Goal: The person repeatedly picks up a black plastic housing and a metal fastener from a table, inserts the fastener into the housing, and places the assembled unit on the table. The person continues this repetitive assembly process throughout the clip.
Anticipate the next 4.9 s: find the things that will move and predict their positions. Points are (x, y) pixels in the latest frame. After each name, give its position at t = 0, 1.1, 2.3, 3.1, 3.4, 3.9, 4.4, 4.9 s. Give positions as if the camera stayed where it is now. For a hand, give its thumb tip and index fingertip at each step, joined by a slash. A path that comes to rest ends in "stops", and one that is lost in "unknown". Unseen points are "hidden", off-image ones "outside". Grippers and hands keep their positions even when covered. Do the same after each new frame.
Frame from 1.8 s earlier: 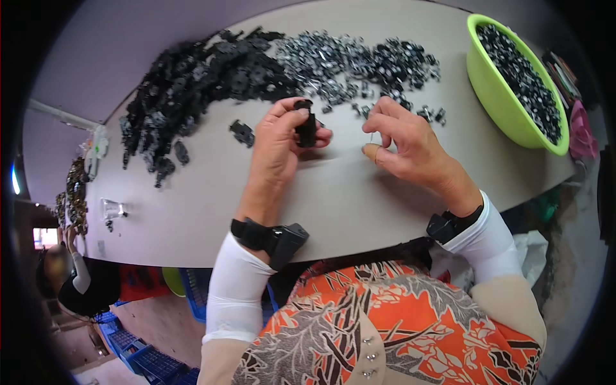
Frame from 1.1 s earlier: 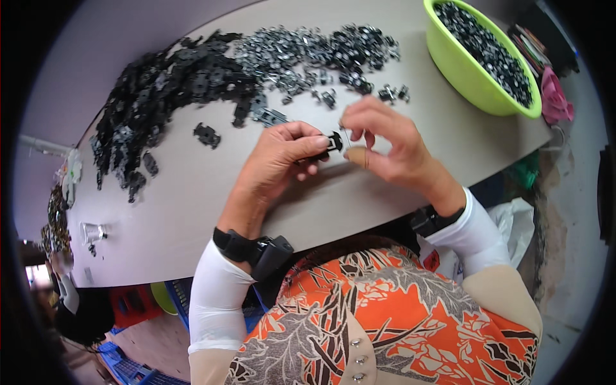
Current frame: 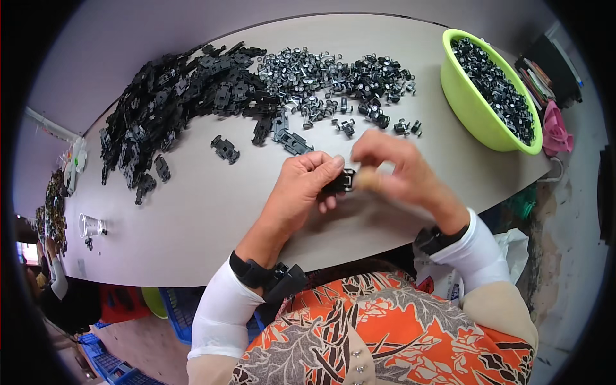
black plastic chassis housing: (337, 182) (332, 167) (312, 215) hidden hidden hidden hidden hidden
black plastic chassis housing: (293, 142) (293, 142) (293, 142) (293, 142) (293, 142) (296, 141) (308, 150) (331, 165)
metal axle with wheels: (349, 180) (349, 165) hidden hidden hidden hidden hidden hidden
metal axle with wheels: hidden hidden hidden hidden hidden (335, 112) (344, 155) (345, 160)
left hand: (338, 154)/(339, 174) (307, 131)/(340, 157) (316, 198)/(303, 194) (194, 314)/(190, 314) (211, 224)/(210, 216) (292, 155)/(292, 139) (294, 161)/(309, 147) (326, 154)/(327, 158)
right hand: (355, 180)/(359, 162) (368, 167)/(364, 162) (320, 212)/(299, 193) (349, 112)/(342, 107) (357, 129)/(353, 125) (342, 120)/(333, 108) (349, 160)/(343, 147) (353, 168)/(340, 144)

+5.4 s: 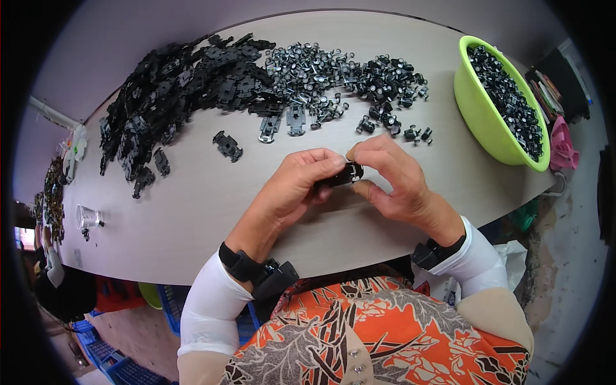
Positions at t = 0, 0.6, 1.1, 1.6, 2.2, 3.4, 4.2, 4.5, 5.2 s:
black plastic chassis housing: (296, 118) (296, 118) (296, 118) (296, 118) (296, 118) (296, 118) (298, 141) (298, 133) (347, 174)
metal axle with wheels: hidden hidden hidden hidden hidden hidden (370, 145) (369, 148) (353, 175)
black wheeled gearbox: (366, 125) (366, 125) (364, 126) (343, 165) (340, 175) hidden hidden hidden hidden
left hand: (341, 157)/(342, 165) (341, 161)/(341, 173) (328, 145)/(334, 157) (321, 147)/(340, 156) (330, 162)/(333, 173) (154, 268)/(159, 267) (291, 143)/(286, 125) (299, 145)/(289, 123) (351, 172)/(351, 174)
right hand: (358, 183)/(356, 160) (348, 192)/(345, 171) (373, 130)/(369, 129) (358, 173)/(350, 170) (343, 188)/(349, 181) (354, 110)/(344, 105) (372, 153)/(369, 139) (372, 156)/(369, 144) (362, 186)/(350, 157)

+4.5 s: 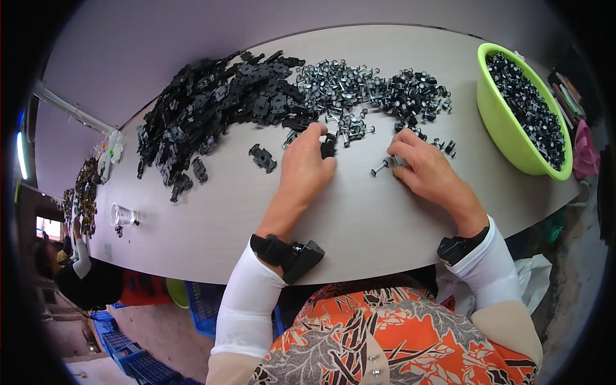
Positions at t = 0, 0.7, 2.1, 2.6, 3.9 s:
black plastic chassis housing: (328, 146) (372, 185) (381, 192) (371, 189) (223, 303)
metal axle with wheels: (395, 161) (377, 187) (396, 195) hidden hidden
black wheeled gearbox: hidden hidden (406, 179) (379, 188) hidden
left hand: (330, 158)/(320, 137) (376, 184)/(377, 186) (361, 164)/(382, 181) (366, 169)/(378, 177) (216, 305)/(211, 309)
right hand: (398, 169)/(395, 157) (387, 198)/(373, 170) (411, 184)/(405, 172) (390, 192)/(389, 191) (422, 137)/(424, 129)

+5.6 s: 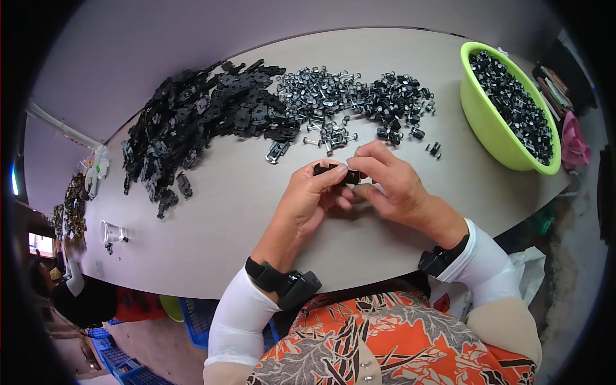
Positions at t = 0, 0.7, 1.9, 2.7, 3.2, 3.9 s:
black plastic chassis housing: (337, 174) (356, 185) (357, 188) (357, 192) (360, 200) (234, 301)
metal axle with wheels: (356, 179) (367, 184) (369, 186) hidden hidden hidden
black wheeled gearbox: hidden hidden (400, 193) (363, 190) (363, 197) hidden
left hand: (343, 162)/(342, 165) (352, 174)/(355, 181) (351, 176)/(355, 177) (349, 176)/(362, 184) (358, 185)/(360, 200) (232, 300)/(219, 304)
right hand: (366, 187)/(351, 164) (370, 193)/(366, 175) (403, 190)/(406, 193) (377, 196)/(372, 194) (372, 209)/(364, 202) (413, 149)/(406, 142)

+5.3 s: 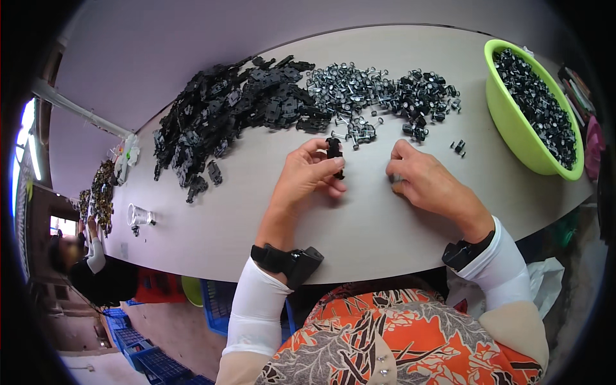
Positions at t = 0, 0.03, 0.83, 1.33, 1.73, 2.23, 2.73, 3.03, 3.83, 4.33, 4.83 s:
black plastic chassis housing: (335, 157) (339, 157) (369, 181) (372, 182) (376, 184) (373, 187) (379, 189) (379, 189) (374, 185) (362, 224) (283, 262)
metal axle with wheels: (395, 177) (395, 177) (381, 178) (385, 181) (388, 182) (385, 186) (394, 189) (394, 189) hidden hidden hidden
black wheeled gearbox: hidden hidden hidden hidden hidden (429, 153) (427, 174) (425, 174) (380, 183) hidden hidden
left hand: (345, 160)/(335, 157) (349, 159)/(341, 156) (367, 167)/(369, 176) (367, 167)/(370, 175) (369, 172)/(373, 177) (369, 171)/(376, 174) (369, 168)/(383, 175) (368, 170)/(383, 174) (368, 169)/(381, 179) (366, 199)/(360, 201) (277, 263)/(270, 263)
right hand: (398, 186)/(394, 174) (398, 186)/(394, 173) (383, 183)/(373, 164) (385, 192)/(386, 175) (382, 196)/(386, 174) (427, 164)/(428, 151) (430, 182)/(429, 170) (428, 181)/(427, 170) (393, 188)/(388, 186) (365, 217)/(355, 200) (391, 134)/(376, 122)

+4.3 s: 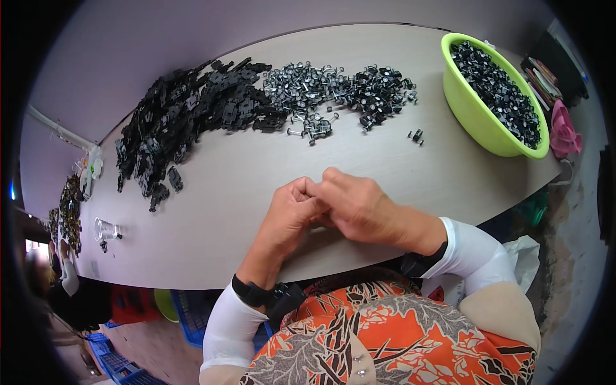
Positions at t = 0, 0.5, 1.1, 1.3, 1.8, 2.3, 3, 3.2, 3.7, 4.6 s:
black plastic chassis housing: (322, 218) (249, 264) hidden hidden hidden hidden hidden hidden hidden hidden
black plastic chassis housing: hidden hidden hidden hidden (266, 136) (339, 181) (341, 195) (343, 201) (354, 204) (348, 189)
metal axle with wheels: hidden hidden hidden hidden (398, 144) (399, 168) (355, 193) (358, 201) (360, 203) (363, 188)
left hand: (325, 194)/(319, 196) (243, 266)/(236, 267) (173, 304)/(178, 305) (200, 198)/(204, 194) (269, 144)/(267, 128) (344, 196)/(342, 160) (339, 175)/(344, 186) (341, 179)/(348, 189) (349, 187)/(350, 198) (330, 163)/(355, 179)
right hand: (325, 211)/(313, 194) (346, 129)/(331, 118) (334, 126)/(335, 123) (361, 137)/(364, 136) (386, 145)/(389, 141) (396, 176)/(396, 164) (358, 201)/(349, 182) (360, 209)/(354, 194) (359, 213)/(356, 195) (420, 148)/(413, 143)

